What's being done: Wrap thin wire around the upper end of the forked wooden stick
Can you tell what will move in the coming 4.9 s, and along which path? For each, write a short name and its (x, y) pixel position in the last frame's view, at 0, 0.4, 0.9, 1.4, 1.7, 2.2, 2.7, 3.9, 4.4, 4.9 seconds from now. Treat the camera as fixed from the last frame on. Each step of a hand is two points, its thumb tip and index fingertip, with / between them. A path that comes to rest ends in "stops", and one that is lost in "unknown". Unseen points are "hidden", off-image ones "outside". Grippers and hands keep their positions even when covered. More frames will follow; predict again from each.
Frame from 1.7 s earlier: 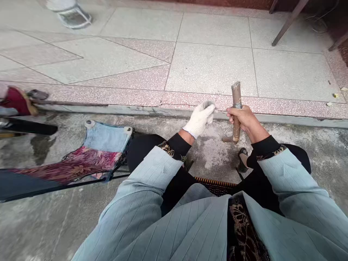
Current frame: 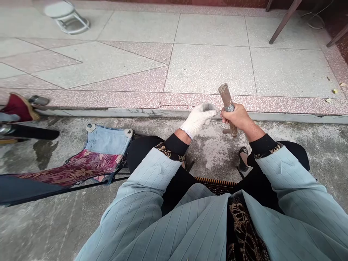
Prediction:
forked wooden stick: (229, 110) (231, 120) (227, 126) (226, 118) (226, 120) (225, 125) (225, 132) (226, 121) stops
thin metal wire: (224, 110) (224, 110) (220, 116) (219, 115) (219, 116) (220, 123) (224, 131) (220, 118) stops
left hand: (219, 112)/(217, 112) (217, 111)/(216, 109) (218, 106)/(214, 107) (217, 105)/(212, 107) (213, 105)/(210, 107) (213, 108)/(212, 109) (220, 115)/(220, 115) (213, 116)/(212, 118) unknown
right hand: (221, 115)/(222, 114) (221, 116)/(224, 115) (215, 119)/(222, 119) (215, 119)/(220, 119) (223, 110)/(221, 119) (224, 126)/(228, 131) (225, 132)/(223, 137) (221, 114)/(221, 116) (222, 109)/(220, 113) (221, 111)/(217, 116)

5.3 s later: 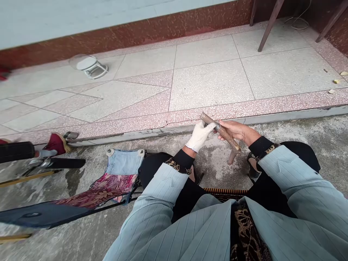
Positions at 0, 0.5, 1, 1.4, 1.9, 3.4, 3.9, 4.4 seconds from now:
forked wooden stick: (221, 131) (218, 128) (218, 129) (220, 132) (229, 117) (229, 114) (224, 123) (233, 111)
thin metal wire: (217, 127) (216, 125) (216, 125) (219, 128) (231, 117) (231, 113) (226, 121) (235, 113)
left hand: (215, 123)/(211, 126) (213, 121)/(210, 126) (215, 122)/(211, 126) (219, 126)/(213, 129) (211, 130)/(206, 138) (204, 115)/(209, 115) (211, 125)/(215, 125) (207, 132)/(207, 132)
right hand: (217, 121)/(216, 127) (217, 128)/(217, 123) (216, 128)/(214, 122) (217, 136)/(215, 130) (227, 125)/(226, 119) (224, 119)/(227, 112) (220, 129)/(219, 123) (226, 117)/(230, 111)

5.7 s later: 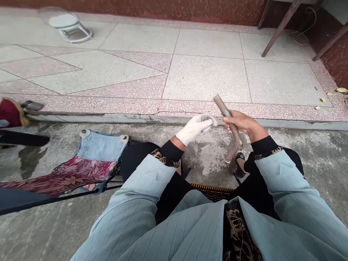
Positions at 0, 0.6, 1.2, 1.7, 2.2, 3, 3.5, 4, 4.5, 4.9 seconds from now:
forked wooden stick: (230, 121) (232, 124) (249, 108) (245, 111) (237, 120) (239, 124) (234, 126) (230, 120) (229, 123) (228, 125)
thin metal wire: (223, 117) (226, 113) (251, 96) (242, 102) (229, 117) (229, 120) (225, 117) (223, 115) stops
left hand: (216, 120)/(217, 125) (220, 125)/(221, 129) (216, 123)/(220, 122) (217, 124)/(219, 125) (217, 126)/(220, 126) (217, 125)/(219, 123) (216, 127)/(218, 115) (208, 110)/(214, 115) (212, 114)/(220, 117) (200, 106)/(206, 108)
right hand: (219, 119)/(225, 116) (222, 113)/(225, 114) (242, 95)/(245, 101) (232, 108)/(236, 106) (225, 124)/(227, 120) (230, 128)/(225, 125) (226, 124)/(221, 122) (218, 118)/(221, 117) (217, 117)/(222, 118) (218, 119)/(223, 120)

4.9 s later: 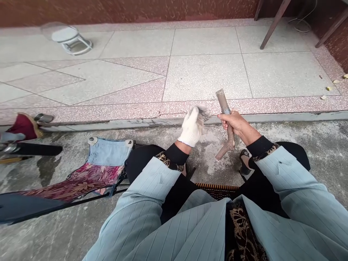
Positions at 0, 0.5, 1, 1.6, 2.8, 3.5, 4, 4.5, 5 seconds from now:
forked wooden stick: (228, 122) (232, 119) (238, 116) (227, 124) (226, 120) (226, 119) (228, 121) stops
thin metal wire: (221, 114) (228, 109) (235, 106) (220, 114) (221, 115) (220, 116) (221, 115) (221, 115) (224, 114)
left hand: (197, 105)/(204, 107) (169, 93)/(181, 98) (186, 112)/(189, 109) (215, 122)/(216, 122) (212, 123)/(216, 123) (213, 121)/(212, 124) (214, 122)/(213, 125) (207, 120)/(210, 116) (217, 126)/(214, 120)
right hand: (217, 116)/(222, 117) (222, 113)/(227, 113) (226, 110)/(232, 111) (215, 118)/(220, 120) (216, 118)/(219, 118) (216, 118)/(217, 118) (218, 118)/(220, 116) (219, 118)/(221, 115) (220, 115)/(222, 113)

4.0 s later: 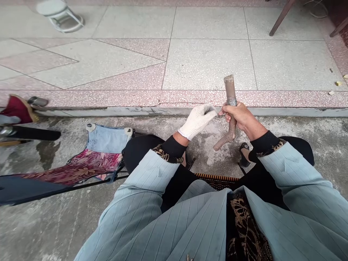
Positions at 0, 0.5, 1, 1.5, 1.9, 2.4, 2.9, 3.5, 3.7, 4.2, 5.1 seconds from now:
forked wooden stick: (232, 112) (233, 111) (233, 111) (234, 112) (232, 112) (232, 114) (232, 115) (233, 111) (232, 110) (238, 104) (235, 103)
thin metal wire: (225, 106) (225, 106) (228, 105) (228, 105) (226, 106) (226, 109) (227, 109) (228, 107) (227, 107) (233, 101) (230, 100)
left hand: (217, 113)/(216, 116) (210, 111)/(213, 106) (220, 118)/(217, 111) (216, 115)/(219, 114) (216, 117)/(217, 119) (219, 118)/(219, 120) (223, 122)/(223, 125) (219, 119)/(220, 118) (219, 116)/(219, 116) (219, 115)/(225, 111) (217, 116)/(220, 101)
right hand: (222, 109)/(224, 107) (223, 109)/(225, 106) (224, 106)/(226, 104) (226, 108)/(228, 106) (221, 108)/(224, 108) (222, 111)/(226, 109) (223, 112)/(226, 109) (224, 112)/(226, 109) (224, 112)/(226, 108) (227, 103)/(231, 101) (224, 101)/(229, 100)

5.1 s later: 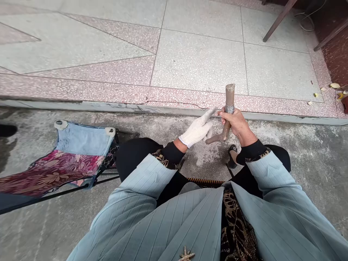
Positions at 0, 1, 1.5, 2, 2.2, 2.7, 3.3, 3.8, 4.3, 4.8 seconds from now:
forked wooden stick: (229, 115) (229, 113) (227, 115) (227, 118) (227, 119) (230, 118) (229, 120) (230, 124) stops
thin metal wire: (224, 112) (224, 113) (222, 115) (222, 118) (225, 123) (227, 119) (226, 120) (229, 120) (226, 118) (227, 118)
left hand: (210, 126)/(214, 110) (211, 120)/(214, 121) (211, 120)/(214, 121) (211, 119)/(209, 122) (213, 129)/(212, 132) (213, 122)/(211, 126) (212, 122)/(211, 125) (208, 123)/(210, 125) (203, 113)/(204, 114) (195, 105)/(196, 107)

